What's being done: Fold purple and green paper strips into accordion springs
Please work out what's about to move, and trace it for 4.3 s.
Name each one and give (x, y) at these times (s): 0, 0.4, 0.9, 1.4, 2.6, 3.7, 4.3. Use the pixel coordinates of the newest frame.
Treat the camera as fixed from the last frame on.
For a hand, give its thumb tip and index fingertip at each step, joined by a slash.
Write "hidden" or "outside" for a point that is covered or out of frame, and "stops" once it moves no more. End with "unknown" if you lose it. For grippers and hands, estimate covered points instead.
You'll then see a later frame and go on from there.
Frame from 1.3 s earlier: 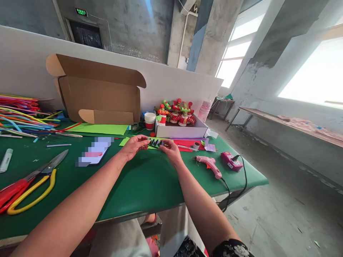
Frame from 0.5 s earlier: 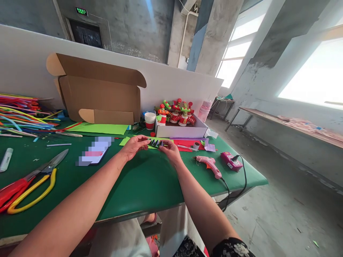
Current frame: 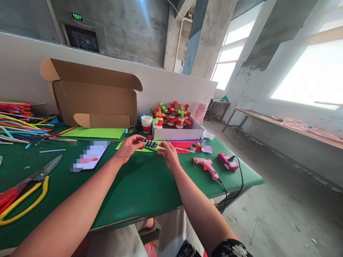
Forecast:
purple and green paper accordion spring: (151, 145) (151, 153) (140, 158) (140, 158) (142, 156) (144, 153) (147, 154)
left hand: (147, 142)/(145, 139) (149, 146)/(148, 144) (136, 167)/(135, 171) (138, 174)/(138, 179) (141, 158)/(142, 149) (146, 156)/(145, 154) (148, 155)/(148, 154)
right hand: (163, 140)/(161, 143) (166, 144)/(165, 148) (166, 153)/(165, 160) (165, 153)/(165, 160) (163, 155)/(163, 161) (150, 154)/(152, 155) (150, 153)/(153, 154)

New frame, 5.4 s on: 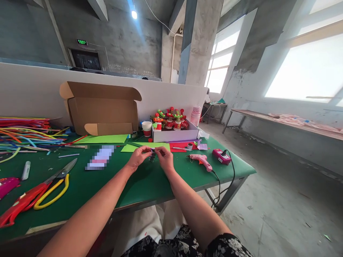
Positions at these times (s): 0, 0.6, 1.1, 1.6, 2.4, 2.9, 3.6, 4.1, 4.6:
pink hot glue gun: (202, 159) (202, 159) (202, 159) (202, 159) (202, 159) (187, 159) (169, 149) stops
right hand: (155, 150)/(154, 151) (155, 149)/(156, 152) (155, 152)/(154, 153) (157, 149)/(156, 149) (205, 165)/(205, 164) (185, 156)/(182, 160) (163, 150)/(165, 159) stops

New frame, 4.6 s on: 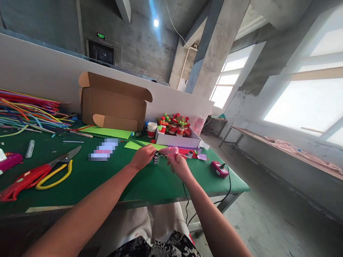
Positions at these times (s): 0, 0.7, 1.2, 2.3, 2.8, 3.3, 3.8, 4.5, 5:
pink hot glue gun: (172, 153) (172, 153) (172, 153) (177, 154) (176, 157) (188, 160) (202, 163) (203, 168) (203, 168)
right hand: (166, 154)/(169, 163) (167, 155)/(171, 163) (168, 155)/(171, 164) (172, 152)/(172, 160) (173, 153)/(172, 159) (185, 157)/(184, 161) (199, 164)/(204, 169) (162, 154)/(164, 155) (155, 158)/(154, 153)

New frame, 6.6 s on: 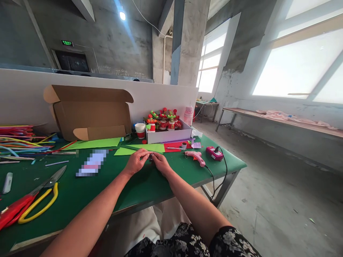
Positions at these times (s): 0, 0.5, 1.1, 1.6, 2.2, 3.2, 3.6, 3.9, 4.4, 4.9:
left hand: (149, 153)/(153, 155) (150, 154)/(155, 153) (147, 150)/(149, 149) (148, 154)/(147, 157) (147, 158)/(146, 161) (150, 155)/(150, 157) (149, 152)/(146, 154) (150, 155)/(146, 159) (150, 158)/(147, 162) (147, 154)/(145, 159)
right hand: (149, 153)/(145, 155) (151, 151)/(147, 153) (153, 150)/(152, 149) (150, 152)/(149, 149) (149, 156)/(147, 155) (153, 158)/(150, 158) (155, 153)/(153, 154) (153, 155)/(150, 155) (152, 156)/(149, 158) (154, 151)/(152, 152)

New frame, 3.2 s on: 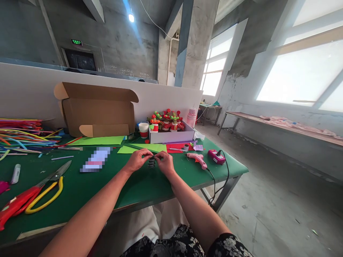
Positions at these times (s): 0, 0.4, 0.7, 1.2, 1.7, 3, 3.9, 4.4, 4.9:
purple and green paper accordion spring: (151, 161) (153, 158) (152, 161) (153, 163) (150, 159) (153, 158) (152, 158) (153, 156) (154, 153)
left hand: (152, 155)/(153, 157) (152, 151)/(148, 154) (153, 155)/(149, 159) (152, 157)/(150, 162) (150, 154)/(147, 158) (148, 148)/(146, 151) (149, 152)/(150, 155) (148, 150)/(150, 151) (146, 147)/(145, 152)
right hand: (155, 158)/(153, 158) (158, 153)/(155, 154) (155, 155)/(152, 155) (154, 156)/(151, 157) (157, 151)/(154, 152) (153, 154)/(156, 156) (152, 157)/(153, 158) (155, 153)/(152, 154) (151, 158)/(152, 152)

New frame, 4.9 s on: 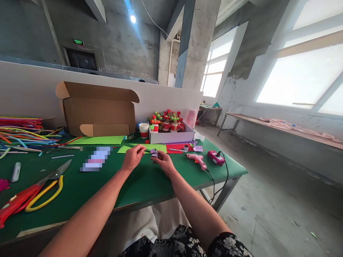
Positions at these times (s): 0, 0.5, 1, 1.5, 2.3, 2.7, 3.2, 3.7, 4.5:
purple and green paper accordion spring: (154, 153) (155, 154) (152, 156) (152, 156) (155, 152) (155, 152) (152, 156) (149, 158) (148, 162)
left hand: (146, 148)/(145, 152) (152, 151)/(152, 149) (150, 151)/(152, 153) (149, 153)/(152, 154) (147, 149)/(148, 147) (149, 150)/(149, 149) (149, 152)/(149, 153) (151, 163)/(153, 158) (148, 167)/(149, 161)
right hand: (151, 158)/(153, 153) (151, 158)/(153, 154) (151, 159)/(149, 156) (153, 156)/(154, 155) (155, 154)/(158, 151) (157, 153)/(156, 152) (154, 156)/(155, 153) (152, 157)/(152, 158) (151, 166)/(150, 159)

